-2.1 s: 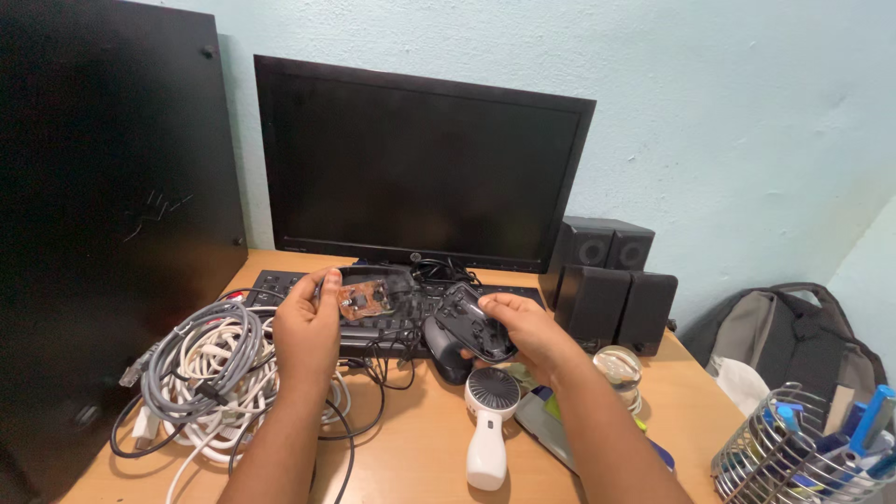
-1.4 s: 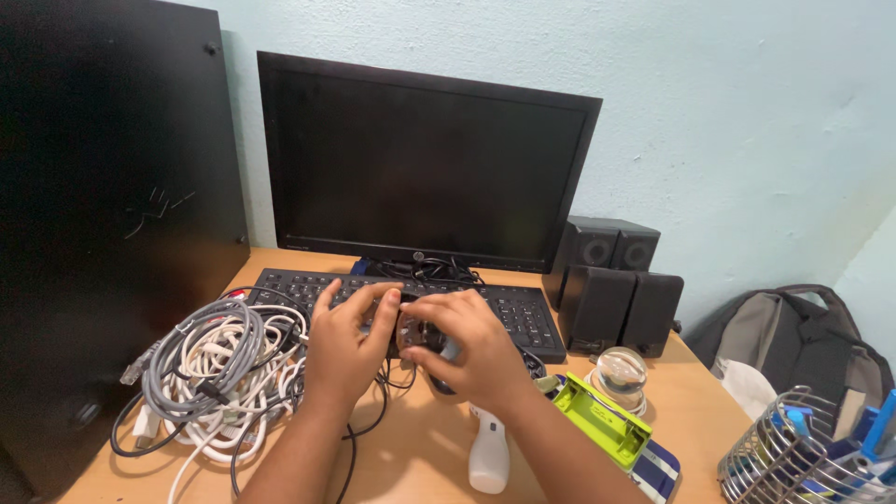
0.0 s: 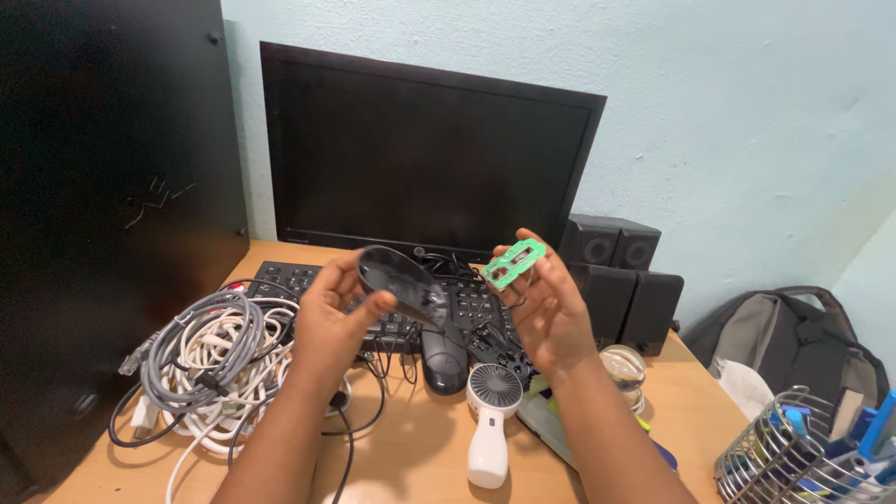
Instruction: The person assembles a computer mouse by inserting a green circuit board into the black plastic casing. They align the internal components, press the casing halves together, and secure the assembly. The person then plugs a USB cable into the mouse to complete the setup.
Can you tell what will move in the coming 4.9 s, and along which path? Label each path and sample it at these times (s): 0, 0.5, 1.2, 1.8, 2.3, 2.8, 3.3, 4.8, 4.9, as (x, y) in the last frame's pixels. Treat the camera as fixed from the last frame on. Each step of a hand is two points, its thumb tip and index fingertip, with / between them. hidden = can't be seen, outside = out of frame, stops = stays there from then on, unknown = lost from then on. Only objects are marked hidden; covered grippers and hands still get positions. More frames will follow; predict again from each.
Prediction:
black mouse bottom shell: (402, 286) (344, 263) (422, 299) (422, 300) (426, 300) (427, 300) (431, 304) (392, 278) (374, 267)
green and brown circuit board: (514, 263) (492, 283) (504, 270) (433, 301) (429, 301) (431, 303) (433, 307) (387, 277) (368, 266)
left hand: (394, 297)/(376, 257) (291, 257)/(320, 260) (397, 308)/(402, 256) (422, 325)/(421, 266) (423, 327)/(423, 269) (427, 332)/(424, 271) (431, 340)/(428, 273) (364, 276)/(362, 248) (340, 260)/(342, 243)
right hand: (543, 259)/(521, 234) (507, 267)/(492, 257) (533, 257)/(499, 247) (434, 326)/(446, 293) (433, 322)/(446, 305) (432, 326)/(446, 302) (436, 333)/(444, 311) (431, 335)/(438, 332) (391, 367)/(398, 363)

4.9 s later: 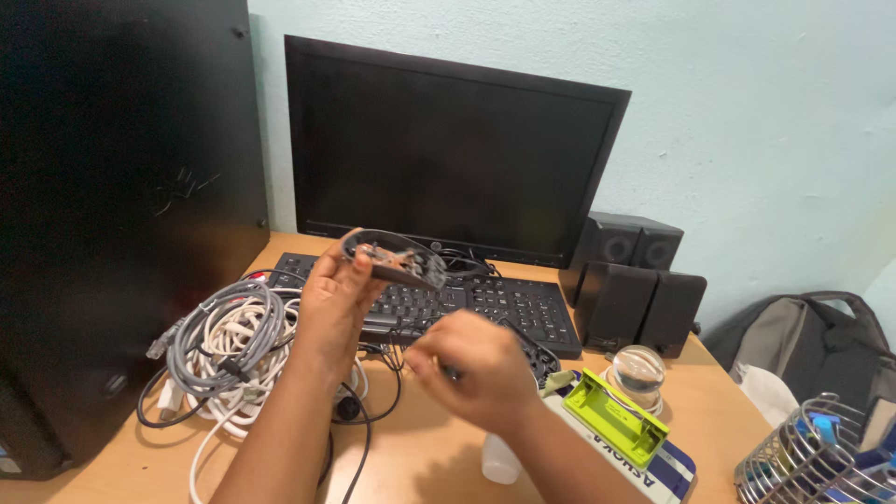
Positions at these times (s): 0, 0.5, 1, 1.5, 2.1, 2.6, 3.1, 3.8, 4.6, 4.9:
black mouse bottom shell: (396, 260) (379, 249) (384, 255) (394, 258) (416, 269) (427, 276) (429, 281) (429, 283) (431, 280) (422, 272)
green and brown circuit board: (391, 259) (372, 249) (378, 254) (388, 256) (411, 269) (423, 279) (425, 281) (425, 281) (428, 280) (415, 272)
small black scroll wheel: (347, 409) (359, 408) (370, 407) (400, 365) (495, 272) (470, 281) (469, 286) (465, 291) (467, 288) (456, 273)
left hand: (363, 253)/(365, 236) (344, 249)/(346, 231) (352, 251)/(353, 233) (361, 253)/(362, 236) (388, 275)/(383, 237) (408, 291)/(397, 238) (412, 294)/(402, 242) (410, 282)/(408, 245) (408, 279)/(409, 250) (382, 268)/(393, 250)
right hand: (412, 360)/(419, 356) (369, 424)/(342, 416) (382, 421)/(363, 388) (408, 371)/(395, 353) (508, 286)/(498, 258) (483, 299)/(479, 273) (481, 298)/(477, 273) (477, 298)/(476, 280) (474, 299)/(472, 269) (574, 249)/(578, 225)

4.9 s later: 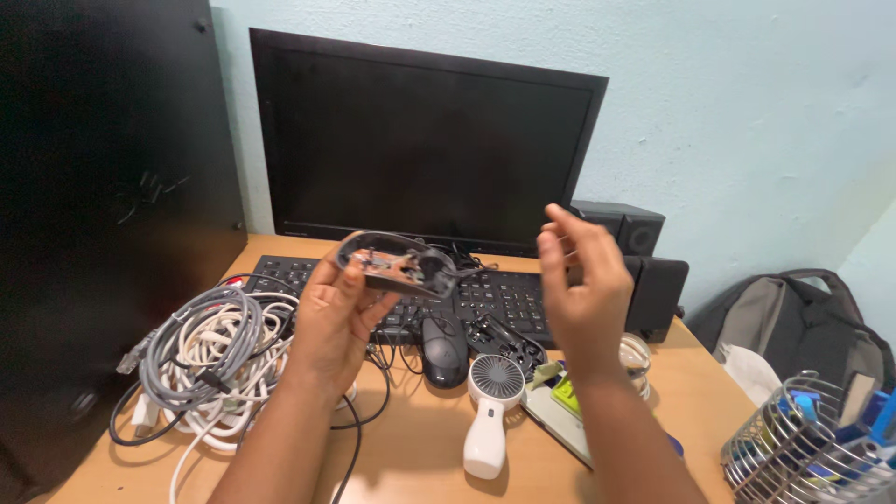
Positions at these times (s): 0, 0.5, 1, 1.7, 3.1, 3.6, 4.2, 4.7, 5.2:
black mouse bottom shell: (396, 266) (368, 254) (373, 256) (383, 257) (403, 272) (404, 291) (434, 308) (431, 310) (444, 305)
green and brown circuit board: (389, 266) (358, 256) (364, 257) (376, 260) (396, 274) hidden hidden hidden hidden
black mouse top cover: (504, 343) (500, 337) (504, 302) (493, 308) (570, 235) (440, 296) (435, 295) (430, 297) (436, 288)
small black scroll wheel: (431, 266) (402, 251) (408, 253) (421, 252) (443, 274) hidden hidden hidden hidden
left hand: (354, 264)/(365, 245) (325, 259)/(336, 238) (329, 260)/(341, 224) (355, 274)/(346, 219) (382, 286)/(371, 228) (422, 319)/(414, 258) (426, 319)/(417, 262) (427, 310)/(419, 263) (392, 280)/(416, 266)
right hand: (548, 237)/(552, 211) (510, 354)/(523, 328) (521, 294)/(519, 286) (491, 310)/(508, 283) (604, 233)/(587, 200) (440, 329)/(443, 265) (435, 320)/(444, 275) (437, 318)/(436, 272) (450, 289)/(440, 253)

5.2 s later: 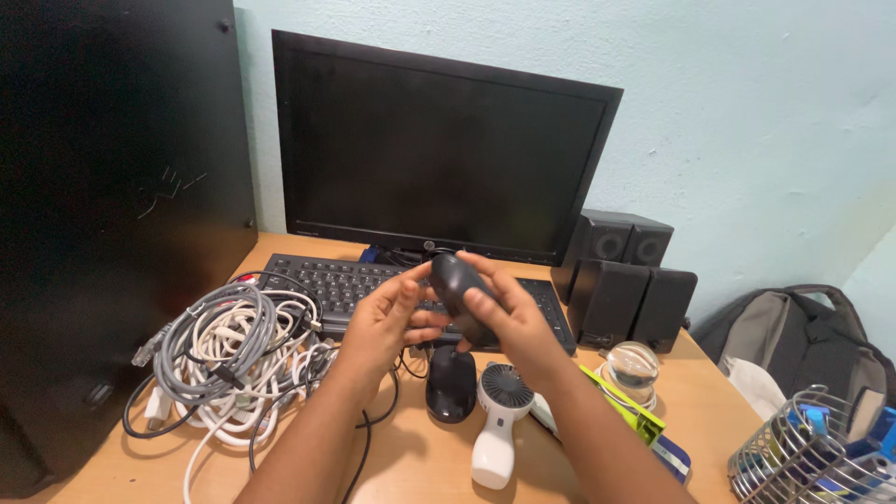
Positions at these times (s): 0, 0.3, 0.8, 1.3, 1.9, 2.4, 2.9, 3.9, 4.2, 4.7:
black mouse bottom shell: (462, 308) (484, 298) (487, 295) (454, 308) (456, 303) (451, 298) (453, 311) (460, 316) (463, 332) (464, 349)
green and brown circuit board: hidden hidden hidden hidden (449, 298) (445, 294) (450, 309) (500, 285) (496, 300) (486, 320)
black mouse top cover: (463, 290) (488, 261) (495, 258) (464, 291) (540, 257) (542, 353) stops
left hand: (413, 282)/(434, 270) (435, 296)/(438, 274) (440, 304)/(440, 279) (451, 314)/(449, 280) (440, 328)/(439, 264) (444, 326)/(434, 262) (451, 345)/(447, 285) (449, 321)/(450, 274) (447, 321)/(454, 292) (437, 311)/(471, 307)
right hand: (471, 293)/(460, 257) (511, 266)/(466, 272) (518, 263)/(472, 276) (458, 314)/(458, 265) (521, 262)/(527, 239) (501, 281)/(507, 267) (470, 340)/(468, 307) (510, 276)/(513, 265) (506, 285)/(507, 274) (488, 304)/(495, 291)

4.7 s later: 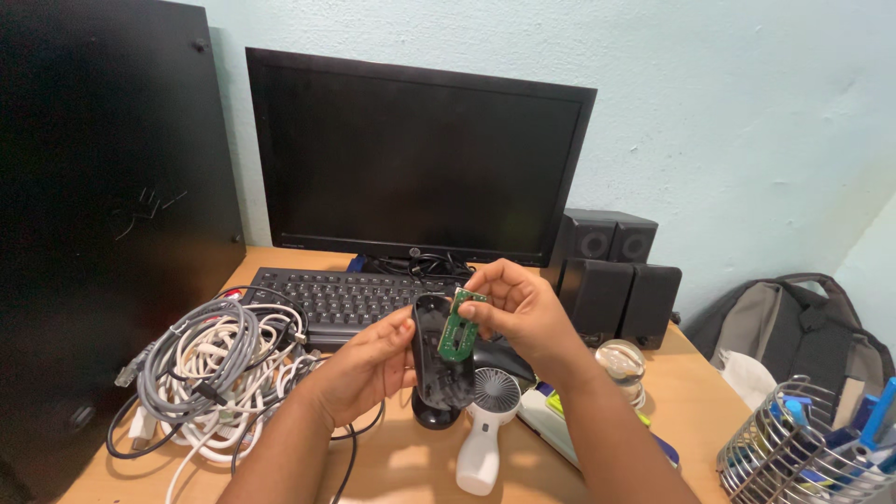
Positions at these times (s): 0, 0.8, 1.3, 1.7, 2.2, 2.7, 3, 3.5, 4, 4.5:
black mouse bottom shell: (441, 357) (446, 356) (437, 325) (431, 319) (433, 319) (424, 333) (416, 326) (419, 329) (411, 320) (418, 329)
green and brown circuit board: (462, 326) (450, 339) (442, 309) (448, 290) (433, 309) (422, 324) (415, 313) (419, 318) (406, 310) (413, 321)
left hand: (411, 320)/(448, 314) (422, 332)/(437, 301) (420, 331)/(417, 278) (418, 332)/(416, 277) (416, 328)/(417, 275) (413, 319)/(419, 285) (405, 310)/(411, 281) (400, 305)/(413, 285) (384, 293)/(401, 277) (395, 303)/(410, 287)
right hand: (462, 310)/(470, 297) (451, 315)/(446, 298) (438, 334)/(440, 292) (450, 322)/(454, 282) (438, 332)/(435, 294) (463, 306)/(455, 290) (458, 322)/(462, 305) (464, 322)/(459, 311) (461, 327)/(457, 314) (433, 331)/(433, 304)

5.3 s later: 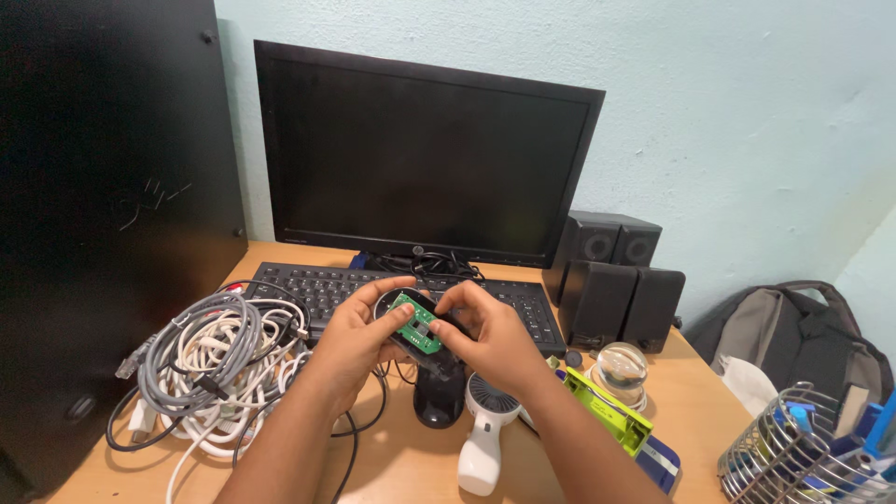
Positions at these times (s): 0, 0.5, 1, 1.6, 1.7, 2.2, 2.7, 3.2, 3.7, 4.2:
black mouse bottom shell: (420, 333) (408, 321) (437, 295) (437, 295) (439, 294) (423, 305) (420, 309) (414, 306) (417, 311) (419, 314)
green and brown circuit board: (416, 323) (405, 305) hidden hidden hidden (416, 284) (428, 303) (441, 286) stops
left hand: (411, 306)/(415, 285) (393, 293)/(401, 273) (414, 295)/(419, 290) (408, 299)/(415, 295) (412, 303)/(417, 298) (388, 287)/(414, 279) (414, 329)/(415, 273) (406, 310)/(406, 269) (407, 312)/(409, 273) (414, 320)/(412, 275)
right hand: (435, 330)/(443, 317) (418, 390)/(404, 320) (448, 316)/(441, 295) (456, 314)/(452, 297) (456, 308)/(453, 297) (447, 336)/(442, 307) (437, 336)/(435, 300) (462, 296)/(456, 281) (468, 292)/(461, 287) (467, 288)/(460, 286)

